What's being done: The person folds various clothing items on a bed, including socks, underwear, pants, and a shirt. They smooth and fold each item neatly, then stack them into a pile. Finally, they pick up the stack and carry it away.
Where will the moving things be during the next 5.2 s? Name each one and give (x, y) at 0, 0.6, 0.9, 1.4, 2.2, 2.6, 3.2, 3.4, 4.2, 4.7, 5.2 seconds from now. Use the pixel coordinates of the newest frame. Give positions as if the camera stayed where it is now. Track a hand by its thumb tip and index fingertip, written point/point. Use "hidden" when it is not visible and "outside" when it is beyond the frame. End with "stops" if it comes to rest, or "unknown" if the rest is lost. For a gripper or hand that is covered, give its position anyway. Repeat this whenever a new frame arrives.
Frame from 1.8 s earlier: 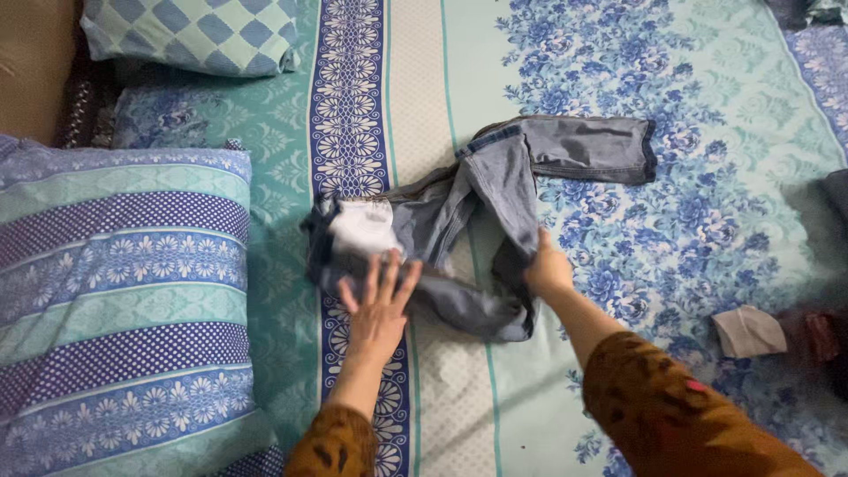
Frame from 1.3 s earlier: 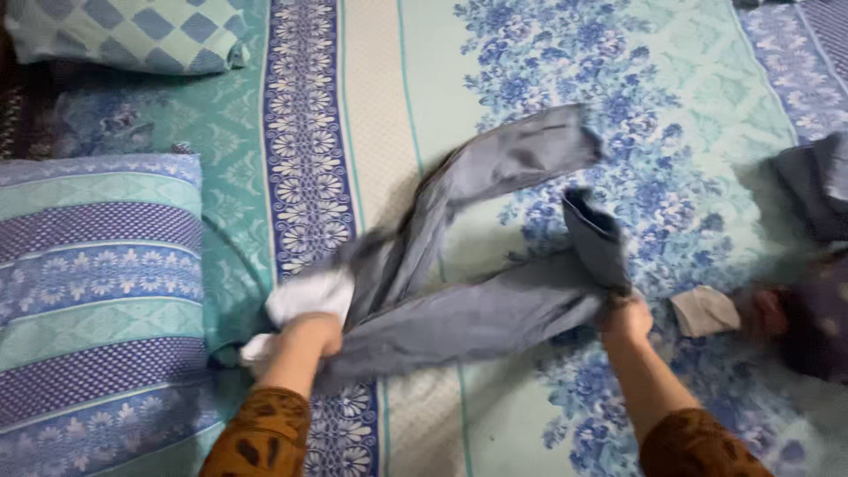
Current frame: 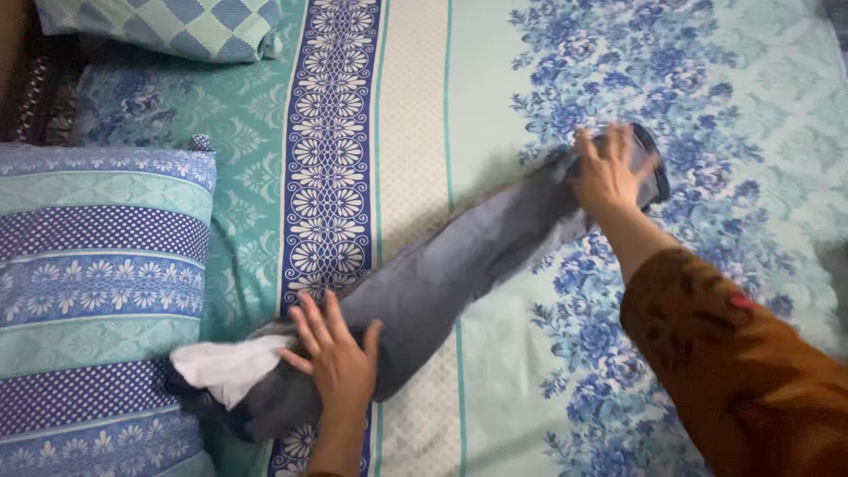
grey-blue inside-out jeans: (431, 285) (450, 275) (470, 283) (498, 326) (501, 326) (506, 324) (498, 321) (497, 322) (490, 320) stops
left hand: (369, 322)/(321, 295) (370, 316)/(339, 285) (371, 315)/(339, 281) (354, 321)/(343, 290) (293, 353)/(296, 330) (308, 308)/(298, 296) (291, 311)/(252, 291) (348, 299)/(348, 295) (393, 322)/(396, 294) (399, 325)/(396, 294) (406, 382)/(393, 299)
right hand: (570, 185)/(579, 126) (599, 202)/(652, 168) (659, 241)/(698, 238) (737, 291)/(788, 278) (469, 341)/(493, 288) (468, 339)/(494, 286) (467, 337)/(493, 285) (465, 339)/(492, 286) (434, 374)/(434, 378) (392, 379)/(396, 386) (405, 400)/(412, 406)

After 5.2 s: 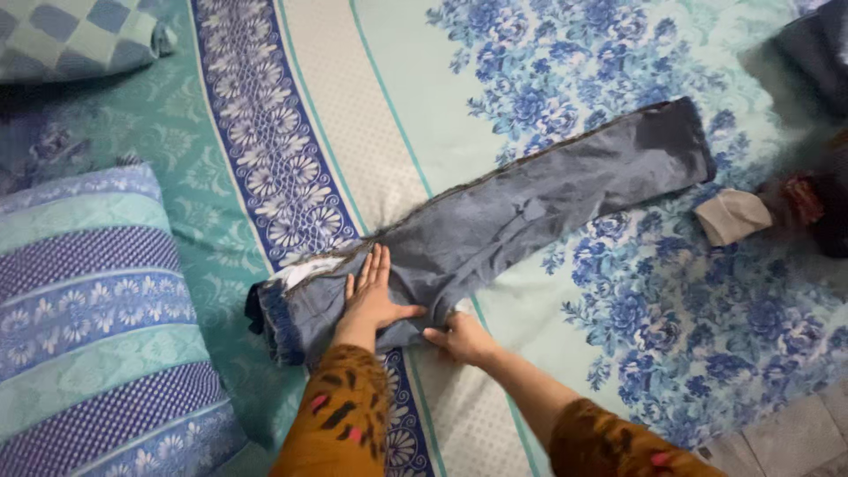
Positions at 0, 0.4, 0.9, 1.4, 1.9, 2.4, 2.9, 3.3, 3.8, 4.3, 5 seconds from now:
grey-blue inside-out jeans: (480, 236) (469, 241) (466, 252) (486, 232) (490, 233) (535, 210) (528, 212) (524, 211) (464, 237) (464, 237) (436, 245)
left hand: (423, 317)/(382, 248) (425, 320)/(382, 249) (419, 297)/(378, 249) (340, 301)/(286, 290) (305, 315)/(261, 329) (487, 245)/(441, 214) (478, 253)/(433, 213) (478, 251)/(433, 212) (471, 257)/(429, 213) (480, 241)/(431, 209) (462, 258)/(431, 214)
right hand: (428, 334)/(437, 338) (526, 224)/(525, 188) (604, 181)/(605, 151) (612, 167)/(605, 139) (424, 297)/(396, 262) (477, 224)/(466, 225) (646, 148)/(682, 101) (649, 134)/(679, 104) (466, 239)/(462, 186) (495, 221)/(484, 178) (481, 220)/(489, 186)

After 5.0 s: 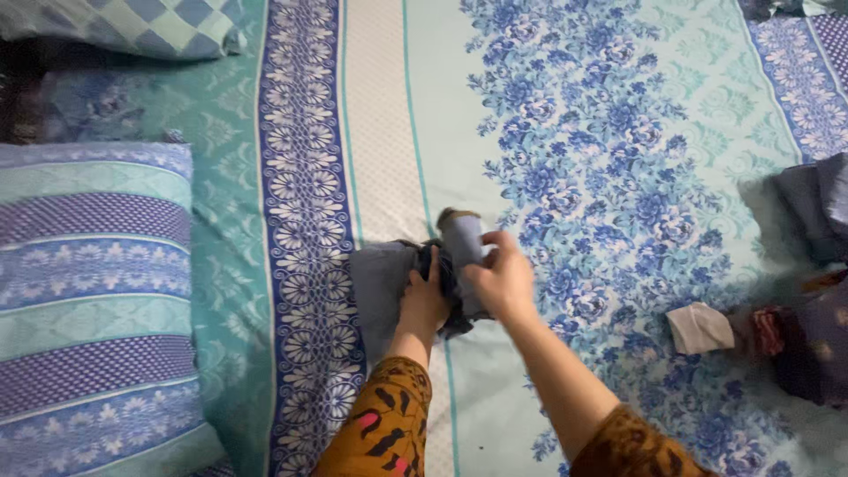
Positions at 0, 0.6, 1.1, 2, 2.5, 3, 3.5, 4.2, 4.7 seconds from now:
grey-blue inside-out jeans: (427, 281) (400, 298) (395, 302) (396, 308) (467, 291) (657, 260) (715, 222) (711, 237) (813, 215)
left hand: (448, 298)/(430, 250) (341, 291)/(355, 294) (350, 296)/(351, 303) (389, 278)/(362, 278) (468, 310)/(449, 279) (678, 327)/(721, 294) (732, 238)/(685, 221) (684, 255)/(637, 243) outside
right hand: (471, 271)/(486, 242) (346, 316)/(356, 287) (377, 309)/(377, 264) (388, 304)/(394, 248) (523, 298)/(514, 282) (714, 296)/(717, 279) (728, 261)/(709, 256) (708, 289)/(692, 287) outside

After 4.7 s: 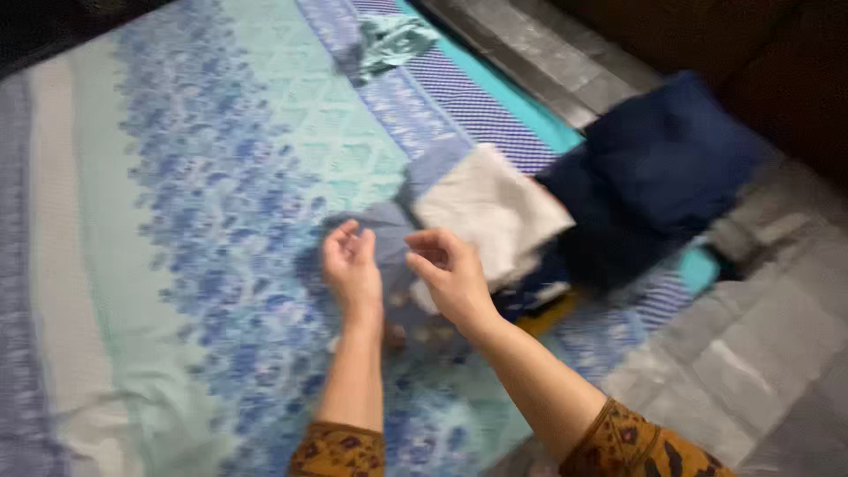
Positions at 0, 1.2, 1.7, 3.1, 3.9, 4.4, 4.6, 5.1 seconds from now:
mint green T-shirt: (394, 42) (394, 42) (394, 42) (394, 42) (385, 45) (384, 42) (409, 19) (545, 32)
left hand: (368, 232)/(353, 223) (610, 85)/(591, 78) (630, 63)/(612, 60) (533, 37)/(505, 45) (448, 45)/(429, 57) (448, 60)/(430, 72) (455, 47)/(427, 56) (524, 43)/(487, 36)
right hand: (410, 260)/(411, 245) (664, 68)/(653, 53) (645, 45)/(635, 37) (522, 32)/(511, 26) (405, 51)/(389, 49) (389, 50)/(379, 49) (419, 32)/(413, 32) (513, 11)/outside

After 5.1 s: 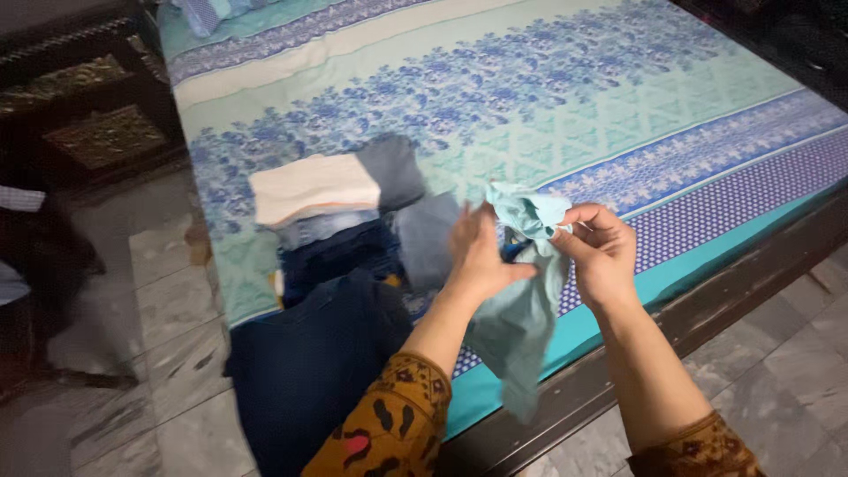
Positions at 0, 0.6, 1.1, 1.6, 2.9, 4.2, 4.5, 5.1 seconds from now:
mint green T-shirt: (523, 272) (457, 221) (182, 169) (48, 135) (226, 33) (314, 102) (310, 97) (322, 104)
left hand: (535, 269)/(492, 187) (461, 211)/(445, 188) (123, 179)/(162, 157) (58, 165)/(72, 132) (233, 6)/(247, 4) (252, 90)/(261, 94) (269, 74)/(270, 77) (303, 72)/(339, 52)
right hand: (553, 233)/(562, 221) (486, 255)/(513, 235) (313, 164)/(288, 124) (156, 149)/(95, 78) (267, 51)/(267, 18) (305, 163)/(307, 162) (315, 149)/(322, 150) (394, 126)/(404, 124)

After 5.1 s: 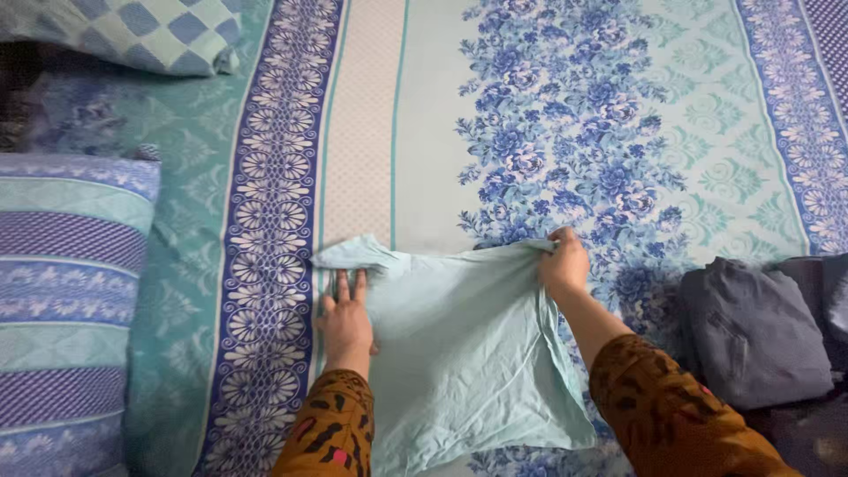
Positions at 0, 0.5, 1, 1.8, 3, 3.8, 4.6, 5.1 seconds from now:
mint green T-shirt: (450, 344) (450, 348) (450, 348) (439, 343) (439, 321) (451, 335) (444, 352) (457, 345)
left hand: (371, 350)/(362, 269) (373, 353)/(362, 267) (373, 351)/(360, 268) (350, 467)/(377, 438) (362, 347)/(323, 313) (352, 291)/(341, 278) (403, 395)/(387, 329) (406, 399)/(380, 326)
right hand: (543, 253)/(549, 238) (456, 353)/(447, 318) (525, 323)/(544, 288) (575, 435)/(552, 400) (548, 331)/(559, 306) (539, 272)/(539, 264) (563, 326)/(553, 306) (569, 304)/(558, 292)

